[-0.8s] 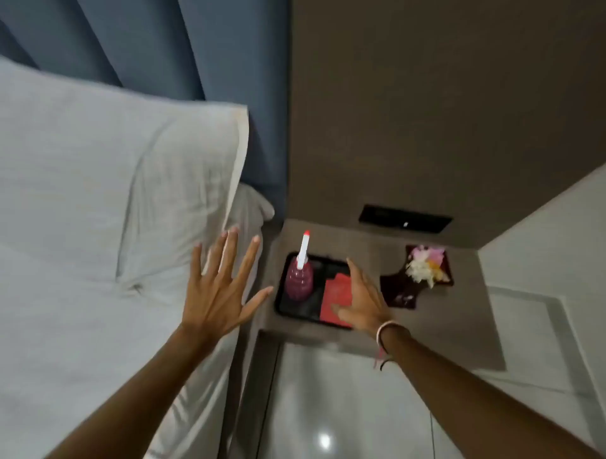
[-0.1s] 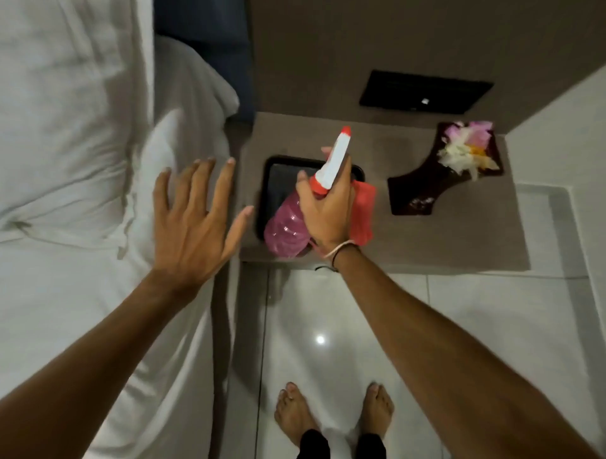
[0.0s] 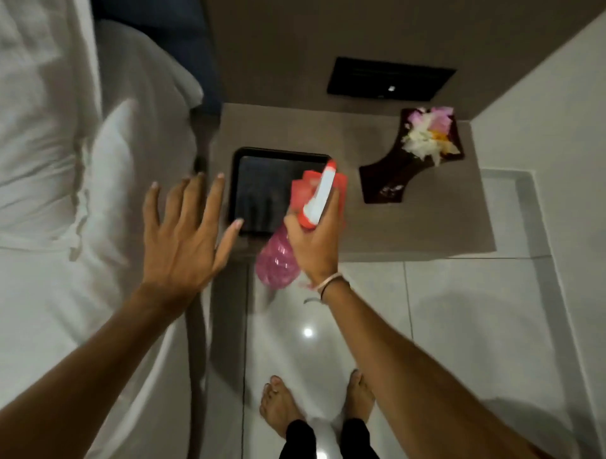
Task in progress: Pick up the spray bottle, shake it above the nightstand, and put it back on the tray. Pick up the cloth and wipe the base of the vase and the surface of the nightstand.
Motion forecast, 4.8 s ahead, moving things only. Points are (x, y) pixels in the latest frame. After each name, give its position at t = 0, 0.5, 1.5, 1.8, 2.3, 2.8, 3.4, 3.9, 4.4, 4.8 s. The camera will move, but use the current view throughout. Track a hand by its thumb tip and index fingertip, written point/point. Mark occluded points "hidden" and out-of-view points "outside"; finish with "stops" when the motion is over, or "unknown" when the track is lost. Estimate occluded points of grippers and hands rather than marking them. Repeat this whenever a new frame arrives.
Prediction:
pink spray bottle with white trigger head: (292, 242) (395, 316) (292, 190) (256, 173) (263, 159) stops
folded red cloth: (312, 194) (312, 194) (312, 194) (312, 194) (312, 194) (326, 202) (413, 251) (433, 270) (424, 248) (452, 210)
left hand: (233, 217)/(207, 175) (336, 266)/(311, 225) (244, 239)/(212, 206) (236, 236)/(205, 204) (275, 244)/(265, 224) (316, 206)/(290, 203) (410, 257)/(404, 237) (487, 159)/(470, 114) (458, 155)/(459, 119) (460, 114)/(459, 88)
right hand: (288, 210)/(315, 175) (372, 283)/(389, 269) (280, 158)/(298, 135) (231, 142)/(257, 116) (313, 203)/(338, 154) (381, 257)/(393, 235) (428, 238)/(379, 238) (436, 271)/(419, 259) (430, 252)/(413, 242) (436, 215)/(446, 206)

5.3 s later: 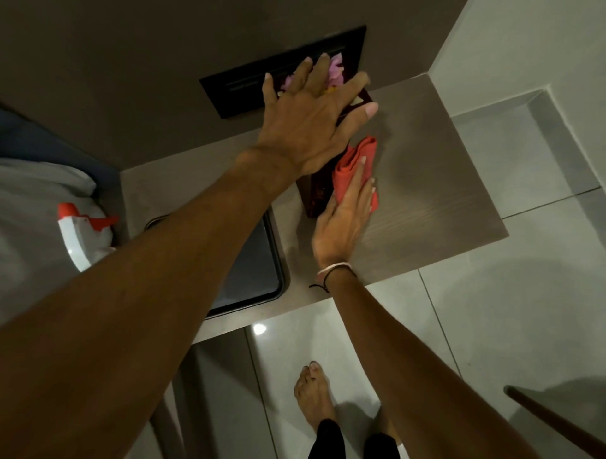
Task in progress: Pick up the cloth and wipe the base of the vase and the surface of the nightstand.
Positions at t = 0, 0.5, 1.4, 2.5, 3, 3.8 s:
folded red cloth: (355, 174) (326, 197) (363, 199) (376, 280) (363, 207) (276, 266)
left hand: (365, 109)/(357, 76) (366, 103)/(356, 73) (368, 115)/(357, 79) (375, 160)/(366, 114) (374, 159)/(367, 113) (257, 247)/(262, 254)
right hand: (330, 197)/(364, 167) (296, 230)/(325, 191) (331, 220)/(364, 184) (376, 276)/(373, 254) (362, 207)/(354, 190) (297, 249)/(288, 241)

